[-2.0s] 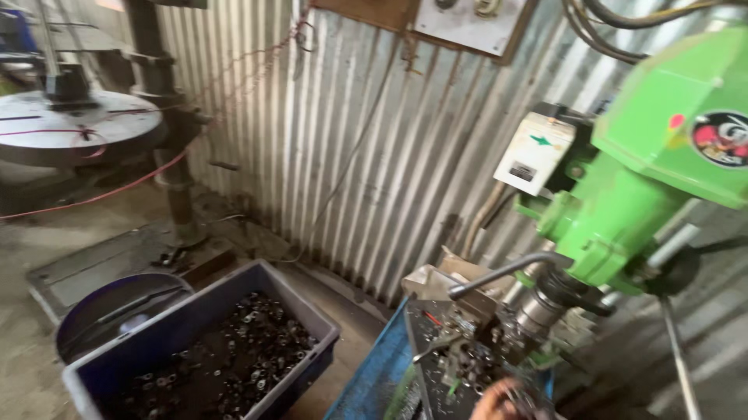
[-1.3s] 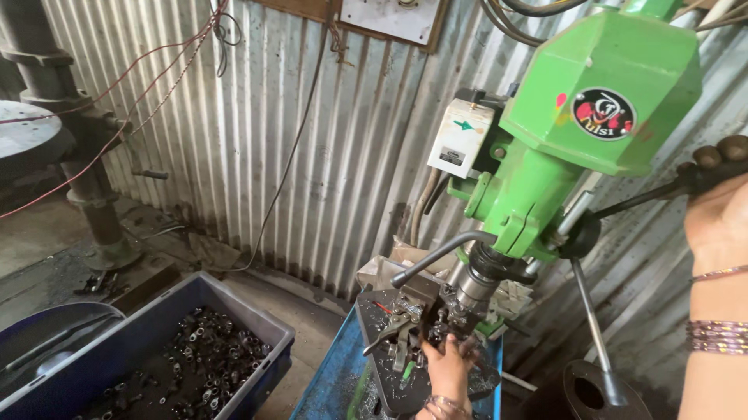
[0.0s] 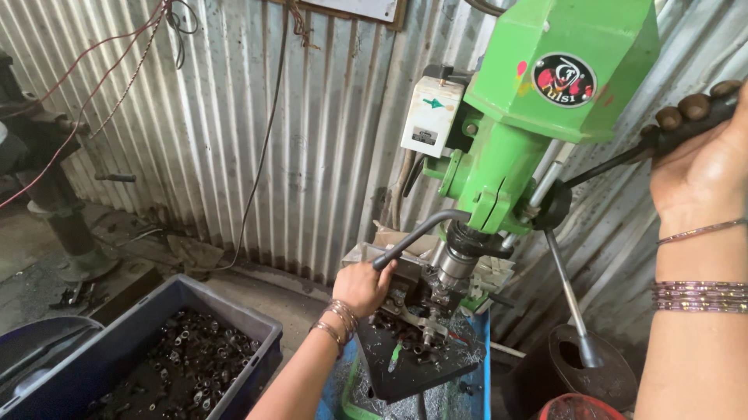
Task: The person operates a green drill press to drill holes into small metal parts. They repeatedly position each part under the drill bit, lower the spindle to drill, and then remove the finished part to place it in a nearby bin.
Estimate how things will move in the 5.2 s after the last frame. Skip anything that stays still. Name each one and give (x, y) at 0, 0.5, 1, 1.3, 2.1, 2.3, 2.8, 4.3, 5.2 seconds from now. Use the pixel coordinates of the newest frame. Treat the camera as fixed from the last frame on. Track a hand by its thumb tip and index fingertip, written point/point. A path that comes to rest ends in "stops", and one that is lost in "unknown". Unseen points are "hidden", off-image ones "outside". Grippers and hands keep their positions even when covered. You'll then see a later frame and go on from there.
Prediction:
drill press feed handle with black grip: (649, 147) (644, 156) (638, 171) (626, 175) (617, 177) (620, 177) (617, 181) (610, 185) (611, 190)
metal toggle clamp lever: (380, 302) (378, 304) (370, 307) (365, 306) (362, 305) (361, 306) (361, 309) (358, 308) (353, 310)
left hand: (394, 263)/(380, 275) (386, 266)/(378, 277) (375, 269)/(373, 273) (371, 269)/(372, 265) (367, 268)/(368, 261) (366, 268)/(367, 264) (365, 269)/(367, 263) (362, 268)/(362, 265) (358, 270)/(360, 266)
right hand: (744, 102)/(712, 115) (731, 122)/(707, 137) (731, 146)/(710, 153) (723, 155)/(697, 158) (704, 165)/(681, 168) (706, 166)/(681, 170) (700, 169)/(674, 175) (688, 172)/(662, 181) (693, 181)/(664, 193)

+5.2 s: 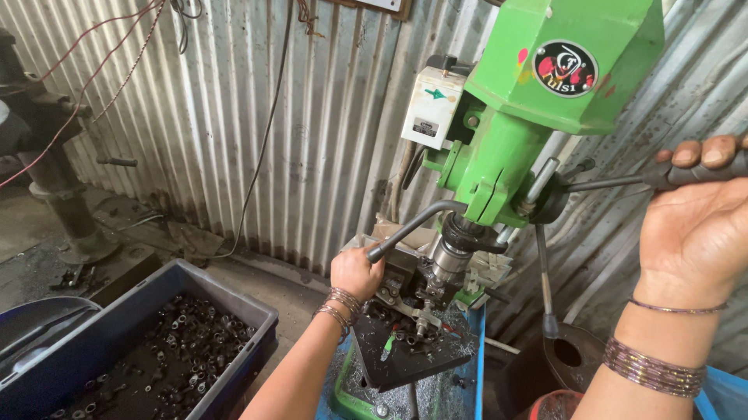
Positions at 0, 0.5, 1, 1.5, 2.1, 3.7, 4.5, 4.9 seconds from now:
drill press feed handle with black grip: (650, 178) (645, 181) (651, 189) (657, 222) (647, 170) (723, 233) (694, 137) (646, 129)
metal toggle clamp lever: (375, 291) (375, 290) (373, 292) (374, 297) (372, 306) hidden hidden hidden
left hand: (382, 252)/(383, 248) (381, 253)/(382, 247) (380, 255)/(381, 248) (375, 254)/(372, 250) (377, 274)/(356, 294) outside (589, 109)/(603, 122) (563, 103)/(577, 118)
right hand: (739, 171)/(706, 183) (741, 175)/(707, 186) outside/(721, 200) outside/(726, 240) outside/(725, 127) outside outside/(707, 91) (716, 69)/(663, 95)

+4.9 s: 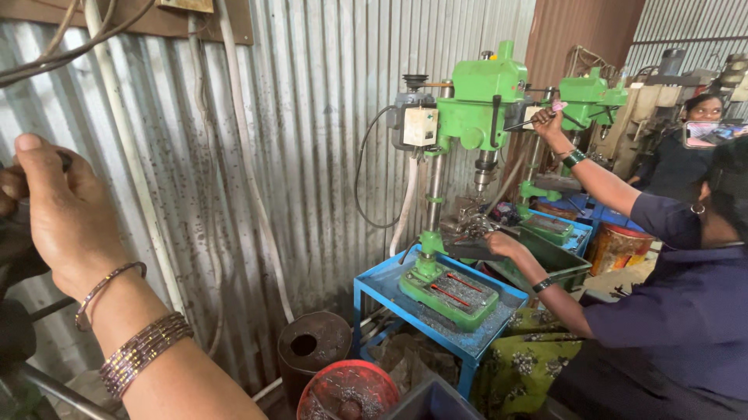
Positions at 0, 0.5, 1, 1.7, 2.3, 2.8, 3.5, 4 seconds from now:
drill press feed handle with black grip: (9, 208) (27, 213) (47, 246) (69, 227) (58, 228) (57, 228) stops
left hand: outside/(2, 208) outside/(22, 205) (143, 416)/(127, 418) outside outside outside outside outside
right hand: (2, 100)/outside (27, 104)/(10, 169) (76, 142)/(53, 169) (97, 135)/(94, 159) (85, 134)/(82, 158) (86, 133)/(81, 158) (77, 132)/(72, 157) (84, 136)/(75, 159)

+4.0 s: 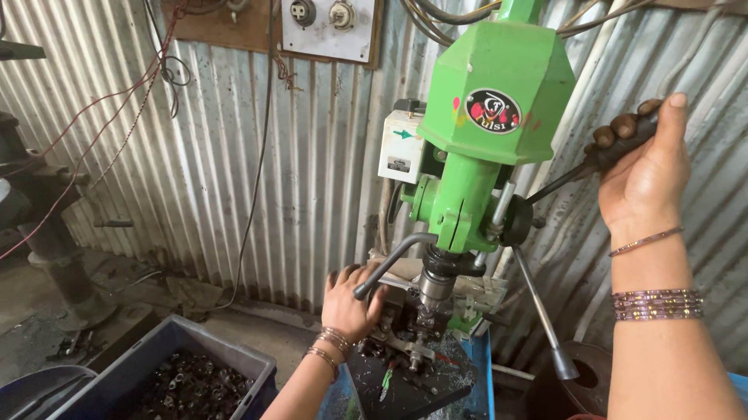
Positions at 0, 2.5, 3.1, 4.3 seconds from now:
drill press feed handle with black grip: (591, 166) hidden (583, 182) (583, 185)
left hand: (383, 287)/(370, 268) (374, 280)/(366, 291) (371, 280)/(367, 288) (372, 283)/(371, 281)

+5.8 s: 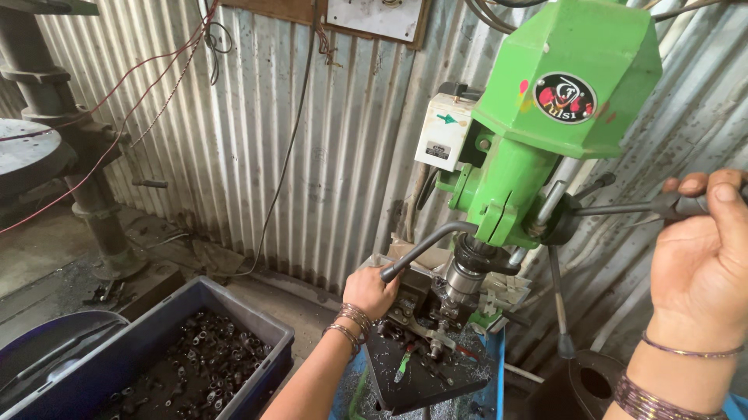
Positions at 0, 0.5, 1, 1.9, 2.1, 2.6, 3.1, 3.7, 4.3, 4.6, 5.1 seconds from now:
drill press feed handle with black grip: (657, 207) (661, 218) (662, 173) (670, 177) (673, 177) (676, 175) (679, 175) (680, 174) (677, 177) stops
metal toggle clamp lever: (389, 313) (388, 312) (382, 335) (382, 335) (382, 335) (382, 335) (382, 335) (382, 335) (401, 322) (410, 322) (407, 322)
small dark metal part: hidden hidden hidden hidden hidden (419, 365) (443, 336) (440, 324) hidden hidden hidden
left hand: (400, 271)/(398, 272) (389, 277)/(382, 260) (438, 353)/(444, 347) (491, 402)/(485, 385) outside/(473, 380) (445, 407)/(434, 385) (447, 329)/(444, 321) (448, 323)/(433, 311) (406, 307)/(407, 296) (419, 281)/(409, 272) (419, 276)/(407, 288)
right hand: (715, 196)/(722, 197) outside/(730, 230) outside/(744, 128) outside outside outside outside outside outside outside outside

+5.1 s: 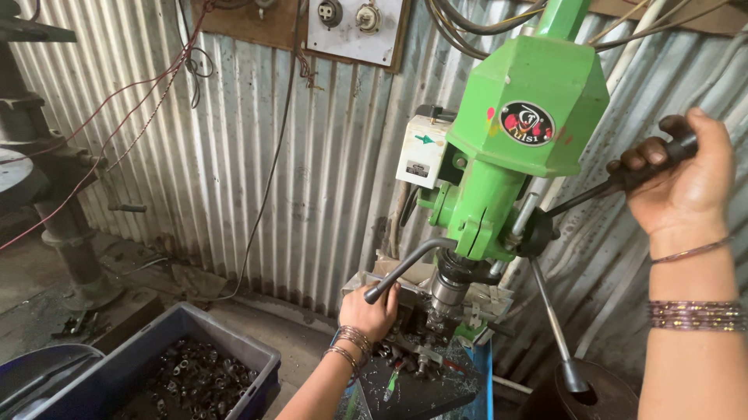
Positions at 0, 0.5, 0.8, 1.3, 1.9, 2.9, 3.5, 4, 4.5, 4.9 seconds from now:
drill press feed handle with black grip: (615, 183) (615, 179) (621, 194) (620, 196) (622, 200) (623, 204) (622, 206) (622, 210) hidden hidden
right hand: (698, 114)/(670, 131) (694, 114)/(680, 143) (722, 137)/(694, 180) (721, 143)/(693, 184) (725, 156)/(692, 193) (727, 164)/(692, 198) (726, 173)/(690, 203) (725, 181)/(691, 207) unknown

